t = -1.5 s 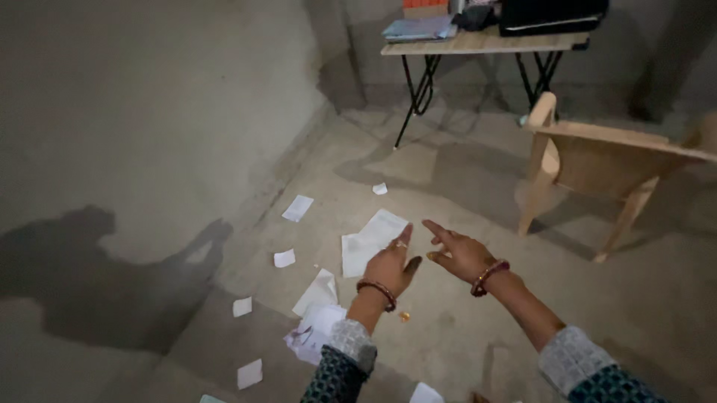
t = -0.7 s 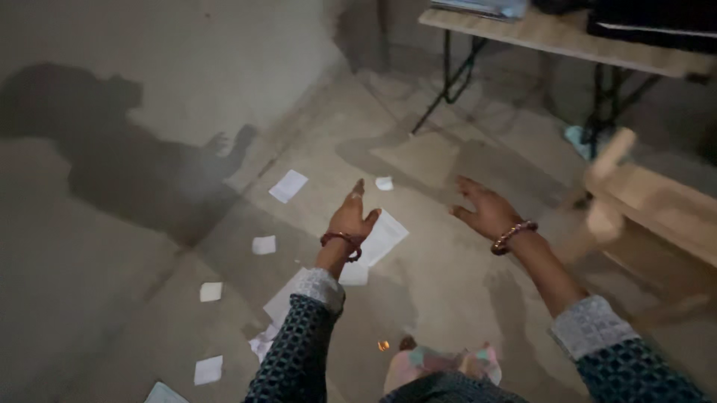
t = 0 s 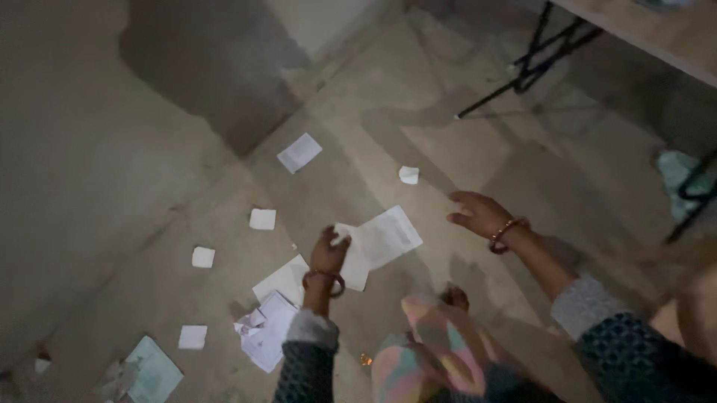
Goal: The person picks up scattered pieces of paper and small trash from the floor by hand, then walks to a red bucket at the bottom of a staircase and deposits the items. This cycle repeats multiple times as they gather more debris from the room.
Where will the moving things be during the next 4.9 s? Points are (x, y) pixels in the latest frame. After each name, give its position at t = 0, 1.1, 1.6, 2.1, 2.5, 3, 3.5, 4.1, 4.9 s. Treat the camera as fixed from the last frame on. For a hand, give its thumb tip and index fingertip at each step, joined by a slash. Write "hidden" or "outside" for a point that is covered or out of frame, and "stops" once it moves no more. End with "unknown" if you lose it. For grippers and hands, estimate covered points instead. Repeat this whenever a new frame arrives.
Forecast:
large printed white sheet: (387, 237) (387, 237) (396, 239) (392, 240) (390, 235) (384, 214) (387, 218) (357, 243) outside
left hand: (349, 237)/(332, 225) (374, 254)/(351, 256) (384, 246)/(381, 251) (393, 255)/(370, 253) (394, 254)/(382, 255) (372, 220)/(367, 224) (352, 212)/(344, 226) (280, 262)/(286, 257) outside
right hand: (449, 217)/(451, 195) (423, 227)/(425, 212) (411, 238)/(421, 224) (411, 240)/(415, 232) (393, 251)/(396, 254) (398, 208)/(407, 216) (403, 213)/(400, 212) (381, 224)/(377, 222) (315, 361)/(309, 352)

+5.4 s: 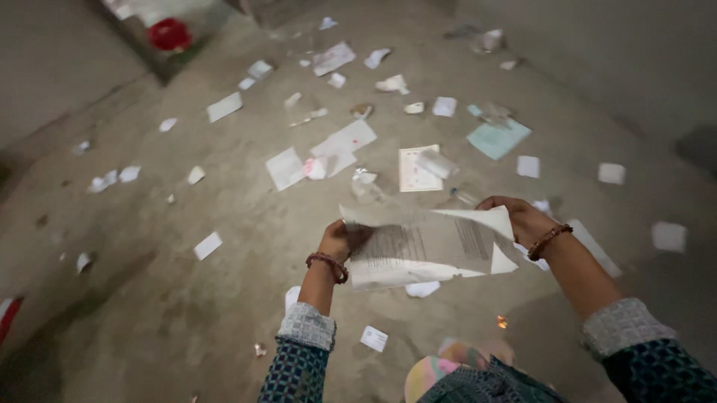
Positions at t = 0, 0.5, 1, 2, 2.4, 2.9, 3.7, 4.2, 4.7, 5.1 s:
large printed white sheet: (426, 244) (347, 192) (293, 157) (180, 106) (162, 80) (131, 59) (108, 14) (105, 15) outside outside
left hand: (367, 232)/(368, 225) (281, 202)/(287, 203) (239, 183)/(245, 177) (148, 124)/(153, 131) (131, 100)/(126, 95) (96, 71)/(94, 63) (80, 24)/(71, 13) (75, 5)/(67, 0) outside outside
right hand: (488, 218)/(479, 218) (381, 157)/(378, 160) (312, 114)/(311, 120) (192, 67)/(186, 74) (179, 55)/(176, 55) (154, 38)/(156, 40) (129, 6)/(134, 8) outside outside outside

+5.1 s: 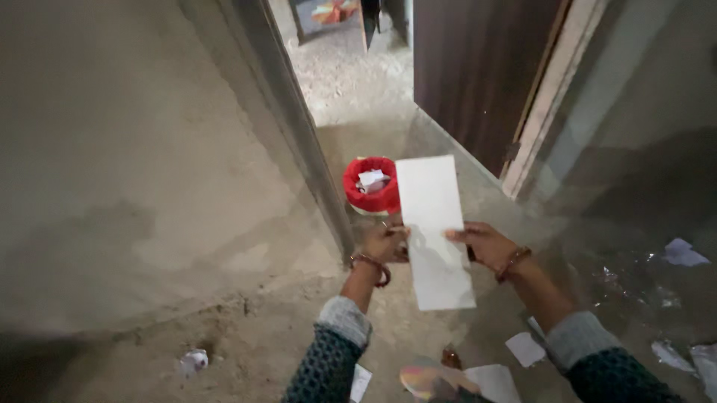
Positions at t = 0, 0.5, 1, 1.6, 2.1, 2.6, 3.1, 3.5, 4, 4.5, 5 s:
large printed white sheet: (435, 233) (431, 194) (422, 157) (394, 135) (392, 126) (382, 165) (376, 182) (377, 194) (374, 174) (383, 167) (383, 167)
left hand: (408, 230)/(410, 225) (415, 189)/(407, 193) (411, 134)/(413, 148) (353, 114)/(364, 115) (364, 124)/(362, 125) (363, 163)/(354, 161) (379, 185)/(372, 173) (381, 199)/(374, 187) (375, 180)/(370, 167) (370, 138)/(360, 119) (370, 107)/(364, 81)
right hand: (450, 239)/(445, 242) (433, 178)/(438, 183) (417, 139)/(423, 145) (412, 109)/(409, 112) (403, 81)/(398, 84) (392, 150)/(392, 147) (386, 182)/(382, 175) (387, 191)/(381, 189) (387, 169)/(381, 167) (382, 130)/(376, 117) (380, 98)/(377, 78)

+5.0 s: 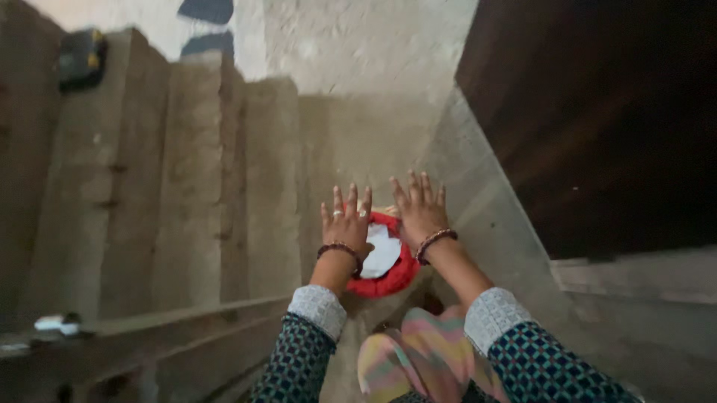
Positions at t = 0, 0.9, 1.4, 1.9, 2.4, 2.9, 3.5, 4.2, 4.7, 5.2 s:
left hand: (372, 250)/(368, 188) (480, 315)/(538, 273) outside outside outside outside unknown
right hand: (394, 222)/(395, 177) (505, 313)/(547, 280) outside outside outside outside unknown

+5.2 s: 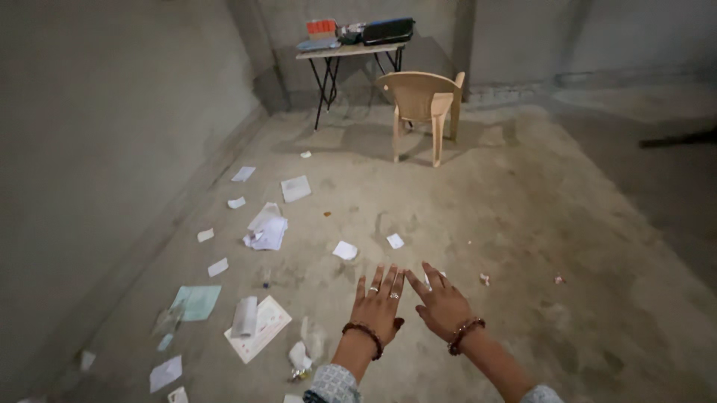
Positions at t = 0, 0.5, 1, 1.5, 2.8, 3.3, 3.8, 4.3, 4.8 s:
left hand: (400, 321)/(400, 272) (368, 240)/(372, 202) (357, 188)/(357, 157) (342, 156)/(341, 129) (295, 98)/(288, 83) (282, 87)/(275, 74) (278, 82)/(272, 72) (278, 74)/(270, 66) (273, 79)/(264, 75)
right hand: (420, 309)/(409, 270) (389, 233)/(380, 202) (374, 179)/(364, 157) (358, 148)/(349, 128) (314, 86)/(311, 75) (305, 78)/(300, 71) (302, 73)/(298, 68) (296, 71)/(292, 67) (288, 80)/(282, 78)

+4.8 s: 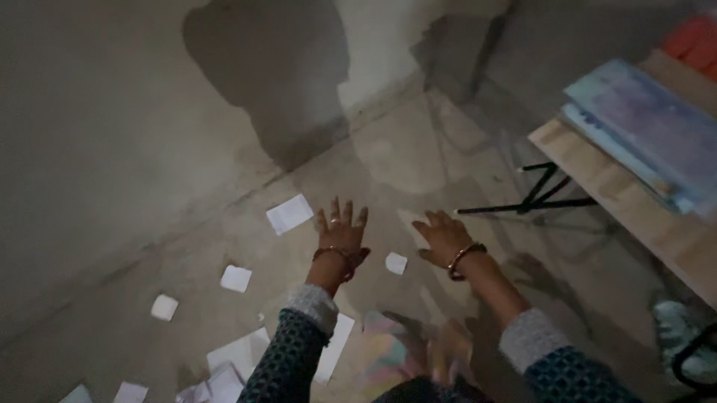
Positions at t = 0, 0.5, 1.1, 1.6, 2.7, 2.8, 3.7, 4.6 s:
small white paper scrap: (395, 263) (395, 263) (395, 263) (397, 268) (411, 224) (410, 216) (328, 207) (223, 378)
left hand: (369, 252)/(364, 209) (368, 241)/(365, 210) (389, 256)/(386, 252) (398, 272)/(390, 267) (396, 225)/(394, 231) (393, 217)/(391, 220) (313, 218)/(309, 225) outside
right hand: (421, 252)/(416, 220) (432, 250)/(435, 230) (430, 266)/(434, 264) (408, 266)/(402, 265) (422, 227)/(421, 218) (422, 220)/(420, 208) (343, 199)/(332, 190) (235, 358)/(215, 361)

